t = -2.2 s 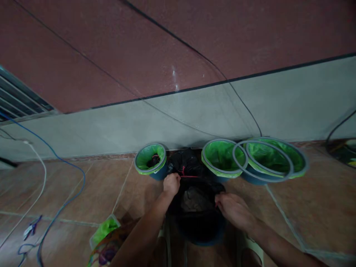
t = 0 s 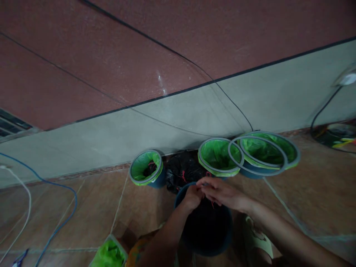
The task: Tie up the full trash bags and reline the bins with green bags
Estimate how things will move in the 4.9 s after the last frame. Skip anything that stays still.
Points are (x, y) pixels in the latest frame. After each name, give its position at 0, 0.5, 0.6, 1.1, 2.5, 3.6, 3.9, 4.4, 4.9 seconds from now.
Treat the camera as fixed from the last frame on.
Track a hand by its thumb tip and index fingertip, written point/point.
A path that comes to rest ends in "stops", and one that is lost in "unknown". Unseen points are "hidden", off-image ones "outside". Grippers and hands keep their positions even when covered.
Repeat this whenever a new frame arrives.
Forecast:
left hand: (206, 190)/(207, 197) (208, 199)/(211, 208) (206, 195)/(208, 205) (203, 198)/(208, 199) (196, 191)/(197, 200) (203, 193)/(205, 195) (205, 195)/(205, 194) (203, 196)/(207, 197) (202, 193)/(203, 194)
right hand: (201, 187)/(197, 186) (207, 182)/(209, 170) (207, 197)/(207, 191) (215, 196)/(208, 197) (215, 188)/(214, 192) unknown

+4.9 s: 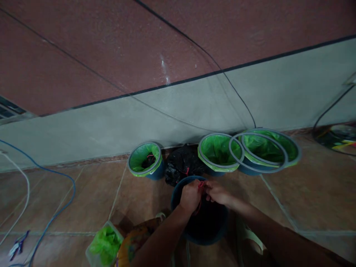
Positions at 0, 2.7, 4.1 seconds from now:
black trash bag with red drawstring: (204, 210) (143, 179) (167, 173)
left hand: (201, 186)/(201, 188) (173, 179)/(169, 168) (183, 189)/(180, 184)

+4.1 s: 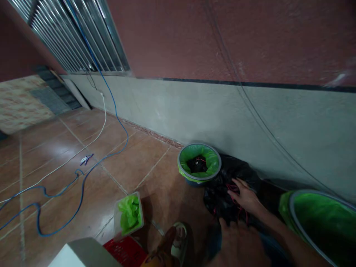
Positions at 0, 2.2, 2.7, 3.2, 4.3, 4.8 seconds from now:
black trash bag with red drawstring: (228, 199) (240, 198) stops
green plastic bag: (128, 211) (104, 219) (100, 210) (86, 223) outside hidden
left hand: (271, 263)/(253, 236) (98, 221)/(95, 222) (92, 204)/(93, 202) (77, 213)/(84, 209) outside/(145, 240) outside

